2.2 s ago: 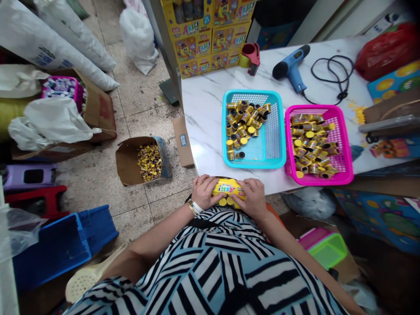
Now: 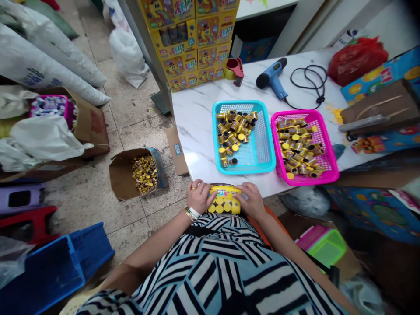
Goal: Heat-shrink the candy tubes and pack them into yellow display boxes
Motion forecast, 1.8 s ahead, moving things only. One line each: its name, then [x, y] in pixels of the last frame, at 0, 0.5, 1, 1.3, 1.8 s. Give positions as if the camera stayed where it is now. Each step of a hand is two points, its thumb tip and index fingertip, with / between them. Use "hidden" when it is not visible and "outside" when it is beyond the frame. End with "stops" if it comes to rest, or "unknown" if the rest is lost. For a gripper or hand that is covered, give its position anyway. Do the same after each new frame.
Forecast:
yellow display box filled with candy tubes: [224, 199] [222, 200] [221, 199] [218, 199] [205, 195]
left hand: [214, 193]/[211, 188] [210, 188]/[209, 187] [209, 183]/[209, 185] [204, 184]/[207, 191] [183, 171]/[188, 175]
right hand: [236, 195]/[235, 189] [237, 189]/[235, 189] [234, 184]/[233, 186] [234, 189]/[230, 189] [218, 192]/[205, 178]

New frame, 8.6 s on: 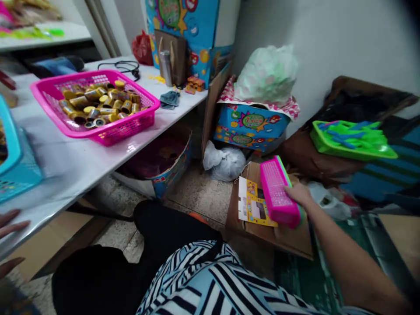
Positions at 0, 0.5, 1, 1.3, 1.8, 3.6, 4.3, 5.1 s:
empty yellow and white folding display box: [255, 202] [261, 210] [234, 202] [189, 184] [148, 213] [136, 249] [146, 234] [145, 264]
nested green and pink plastic baskets: [281, 191] [259, 210] stops
right hand: [283, 186]/[287, 189] [276, 203]/[281, 200] [229, 195]/[229, 195] [215, 200]/[208, 194] [166, 240]/[166, 234] [144, 270]/[124, 225] [166, 242]/[171, 238] [152, 267]/[161, 264]

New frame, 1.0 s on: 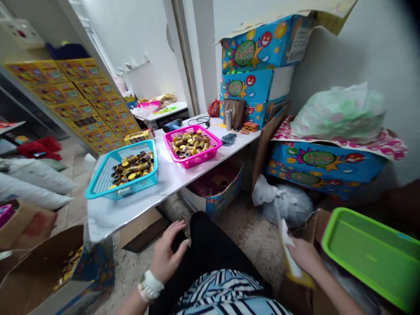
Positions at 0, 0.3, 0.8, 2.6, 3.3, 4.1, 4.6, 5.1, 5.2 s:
empty yellow and white folding display box: [290, 249] [239, 206] [205, 219] [193, 243] [199, 238] [195, 262] [200, 257] [202, 256] [198, 255]
left hand: [186, 240]/[185, 224] [196, 221]/[193, 210] [181, 223]/[175, 214] [169, 214]/[178, 221] [174, 219]/[174, 229] [170, 267]/[165, 244] [181, 263]/[173, 244] [180, 267]/[173, 248] [178, 267]/[172, 249]
right hand: [283, 237]/[283, 238] [262, 227]/[255, 221] [216, 242]/[215, 241] [203, 250]/[193, 217] [213, 249]/[217, 250] [201, 265]/[206, 270] [208, 262]/[217, 267] [215, 238]/[214, 218] [208, 238]/[208, 220]

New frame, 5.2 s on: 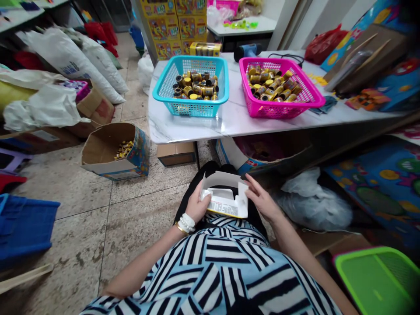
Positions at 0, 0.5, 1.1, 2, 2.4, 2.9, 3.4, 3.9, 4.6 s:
empty yellow and white folding display box: [225, 195] [230, 197] [228, 202] [230, 201] [228, 199] [229, 199] [230, 203] [229, 202] [228, 200]
left hand: [211, 194]/[207, 179] [215, 198]/[211, 181] [207, 189]/[214, 180] [216, 203]/[215, 180] [223, 195]/[217, 171] [228, 184]/[228, 180] [232, 198]/[231, 189] [230, 206]/[231, 186] [224, 197]/[230, 183]
right hand: [247, 189]/[249, 175] [243, 193]/[246, 187] [239, 201]/[243, 189] [259, 183]/[244, 182] [246, 181]/[236, 186] [239, 193]/[240, 183] [244, 204]/[241, 186] [236, 206]/[240, 186] [240, 192]/[240, 185]

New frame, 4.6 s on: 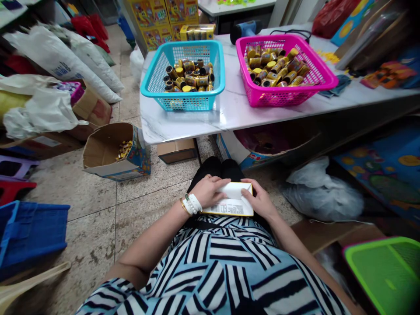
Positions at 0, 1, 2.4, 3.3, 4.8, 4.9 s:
left hand: [225, 196]/[231, 181] [228, 198]/[228, 180] [227, 195]/[222, 187] [227, 183]/[225, 186] [220, 183]/[217, 180] [222, 184]/[218, 181]
right hand: [242, 190]/[242, 182] [246, 193]/[242, 178] [238, 207]/[230, 198] [242, 190]/[249, 175] [238, 192]/[238, 182] [235, 195]/[236, 185]

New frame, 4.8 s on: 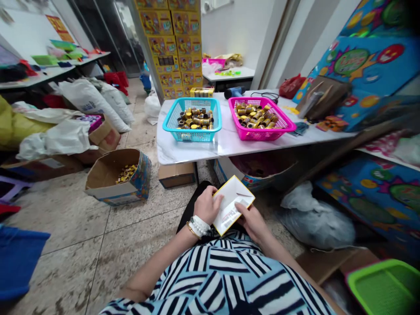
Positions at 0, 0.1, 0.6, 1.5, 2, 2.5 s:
empty yellow and white folding display box: [232, 205] [233, 208] [233, 211] [240, 193] [223, 202] [228, 196]
left hand: [221, 196]/[218, 194] [223, 197]/[218, 195] [229, 205]/[224, 201] [214, 192]/[222, 187] [202, 190]/[220, 191] [196, 190]/[215, 190]
right hand: [235, 204]/[236, 198] [234, 207]/[234, 201] [246, 213]/[240, 209] [252, 195]/[246, 181] [235, 228]/[237, 190] [254, 199]/[255, 188]

